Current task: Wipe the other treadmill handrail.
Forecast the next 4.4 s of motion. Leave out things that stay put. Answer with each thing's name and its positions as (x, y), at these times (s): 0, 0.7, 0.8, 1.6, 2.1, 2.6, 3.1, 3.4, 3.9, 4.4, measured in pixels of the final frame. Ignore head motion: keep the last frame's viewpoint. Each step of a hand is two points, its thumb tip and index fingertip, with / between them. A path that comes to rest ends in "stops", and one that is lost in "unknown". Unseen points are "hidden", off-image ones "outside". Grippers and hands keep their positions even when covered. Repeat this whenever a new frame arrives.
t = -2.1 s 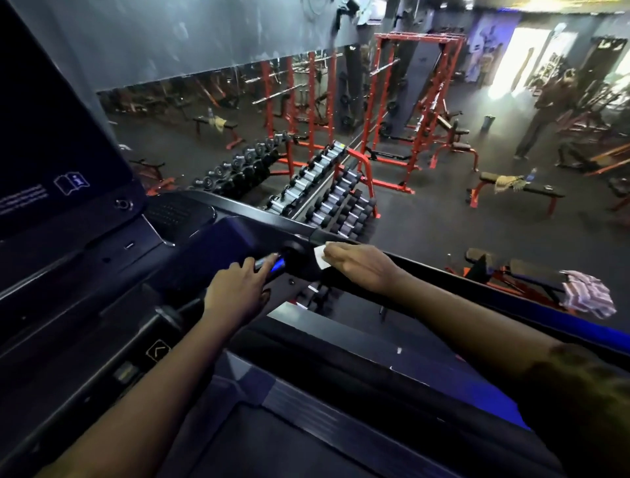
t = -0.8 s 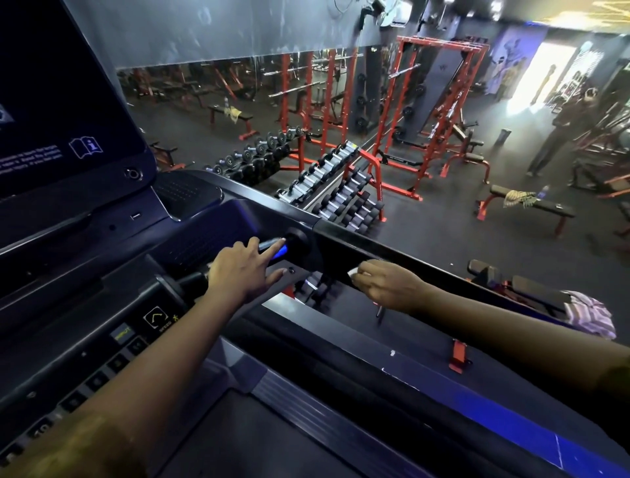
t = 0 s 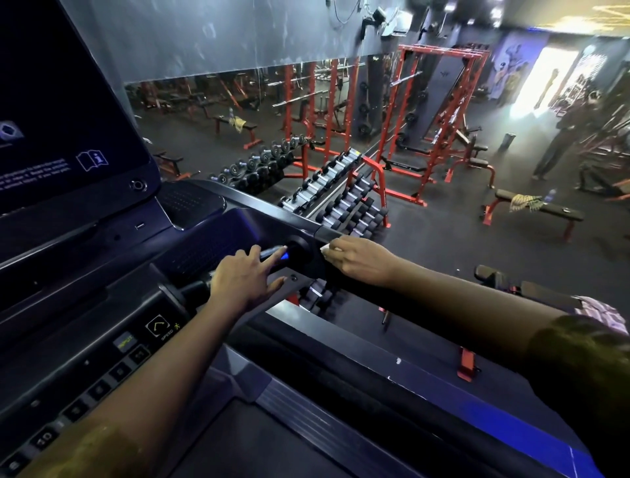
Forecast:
small white wipe: (325, 249) (360, 264) (368, 266) (395, 298) (478, 314) (482, 295) (526, 314) (629, 354) (622, 398) outside
left hand: (290, 271)/(291, 236) (349, 283)/(367, 238) (356, 279)/(378, 234) (359, 293)/(380, 253) (374, 293)/(389, 256) (387, 295)/(400, 263) (491, 325)/(511, 294) (576, 365)/(609, 336) (573, 381)/(610, 354) (578, 383)/(613, 355)
right hand: (336, 259)/(341, 258) (368, 274)/(367, 270) (379, 278)/(373, 271) (410, 312)/(410, 315) (465, 330)/(466, 311) (480, 316)/(477, 296) (537, 340)/(528, 319) (626, 382)/(622, 352) (608, 407)/(629, 387) outside

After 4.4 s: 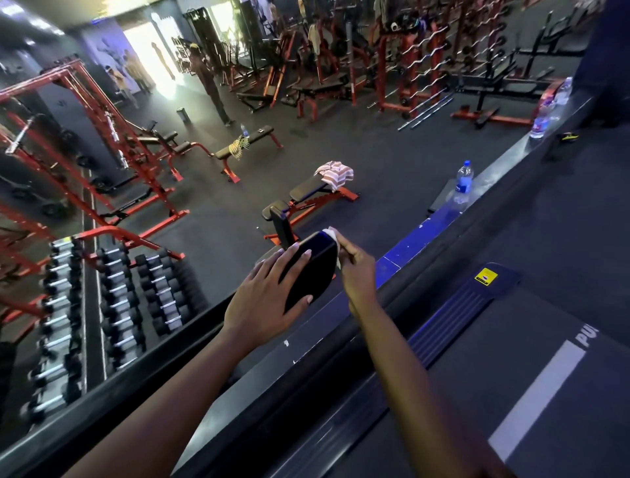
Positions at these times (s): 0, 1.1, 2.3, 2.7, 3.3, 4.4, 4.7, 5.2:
small white wipe: (332, 238) (377, 307) outside outside outside (524, 132) (487, 151) (457, 172)
left hand: (309, 293)/(303, 251) (338, 306)/(340, 265) outside outside outside (519, 145)/(505, 147) (494, 166)/(482, 173) (490, 188)/(485, 198)
right hand: (343, 258)/(336, 234) (384, 306)/(380, 301) outside outside outside (528, 127)/(522, 134) (488, 146)/(484, 152) (457, 167)/(454, 175)

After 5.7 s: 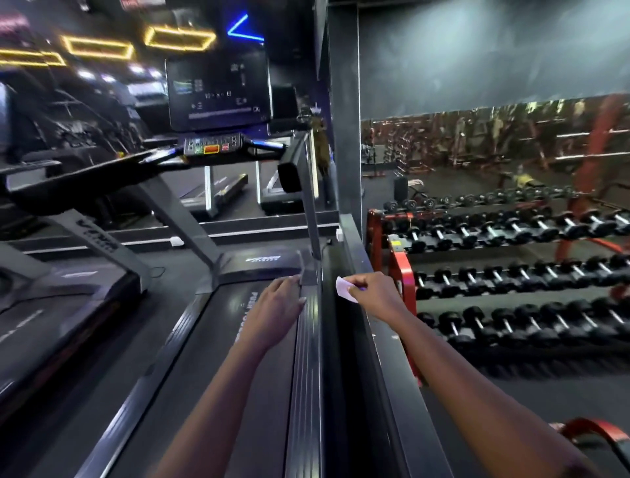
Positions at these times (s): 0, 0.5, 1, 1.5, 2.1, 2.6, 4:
small white wipe: (345, 289) (324, 189) (302, 155) (289, 153) (296, 152) (296, 168) (304, 169)
left hand: (303, 294)/(297, 270) (303, 201)/(289, 176) (299, 183)/(284, 156) (298, 179)/(285, 158) (301, 150)/(283, 144) (297, 152)/(289, 151) (303, 158)/(293, 146)
right hand: (347, 280)/(341, 277) (329, 187)/(324, 180) (308, 162)/(304, 153) (302, 158)/(288, 152) (306, 160)/(297, 150) (298, 185)/(301, 167) (305, 182)/(307, 167)

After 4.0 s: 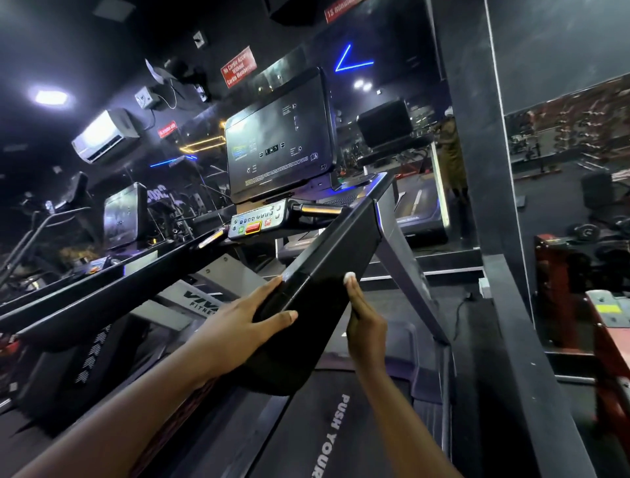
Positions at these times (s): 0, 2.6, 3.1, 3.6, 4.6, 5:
small white wipe: (349, 279) hidden hidden (354, 215) hidden hidden
left hand: (296, 306)/(286, 264) (330, 265)/(321, 234) (328, 269)/(322, 236) (343, 248)/(330, 219) (349, 243)/(340, 214) (348, 244)/(341, 216)

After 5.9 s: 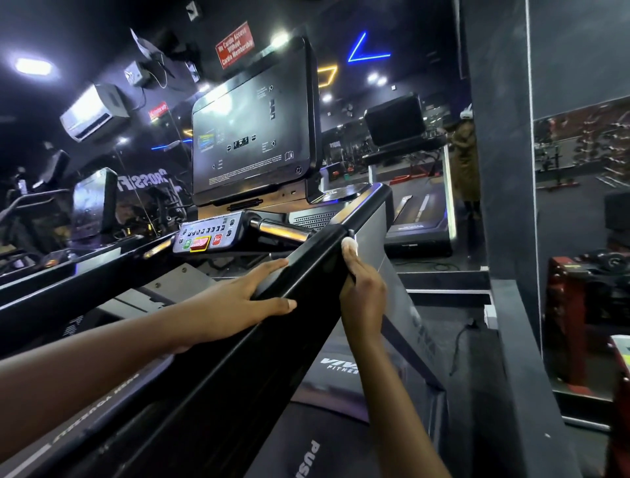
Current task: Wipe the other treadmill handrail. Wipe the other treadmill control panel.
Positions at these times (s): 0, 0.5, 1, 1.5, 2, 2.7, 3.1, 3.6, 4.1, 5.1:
small white wipe: (349, 244) (350, 258) (324, 313) (316, 285) (326, 320) outside (258, 343) outside outside hidden
left hand: (300, 298)/(298, 255) (306, 299)/(303, 250) (301, 293)/(298, 248) (272, 326)/(277, 273) (236, 361)/(250, 298) outside/(101, 429) outside/(82, 434) outside/(56, 472) outside unknown
right hand: (350, 268)/(350, 246) (351, 288)/(349, 264) (333, 340)/(325, 313) (316, 325)/(311, 288) (329, 357)/(322, 323) outside (255, 389)/(253, 344) outside outside unknown

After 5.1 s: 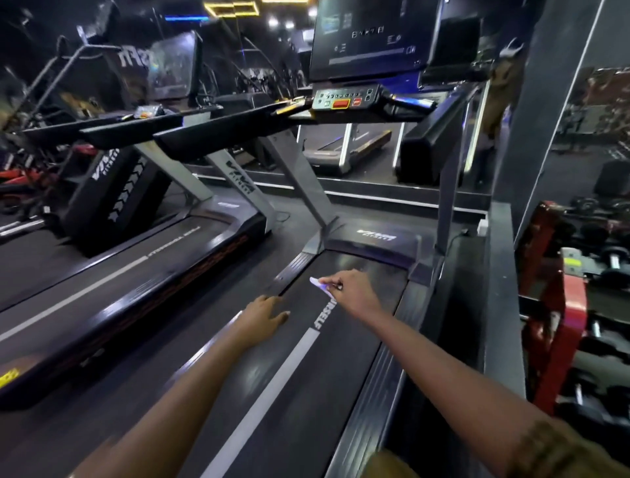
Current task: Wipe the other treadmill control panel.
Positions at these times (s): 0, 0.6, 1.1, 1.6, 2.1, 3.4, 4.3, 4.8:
small white wipe: (320, 285) (282, 278) (282, 180) (310, 109) (332, 62) (315, 65) (330, 6) (318, 41)
left hand: (287, 312)/(281, 296) (251, 292)/(247, 288) (246, 196)/(243, 200) (273, 132)/(275, 132) (305, 84)/(305, 79) (308, 50)/(313, 51) (315, 34)/(315, 34) (310, 27)/(315, 32)
right hand: (327, 286)/(319, 279) (284, 272)/(283, 271) (286, 175)/(284, 177) (314, 104)/(313, 104) (335, 61)/(334, 59) (316, 67)/(316, 70) (338, 12)/(329, 7) (321, 42)/(318, 43)

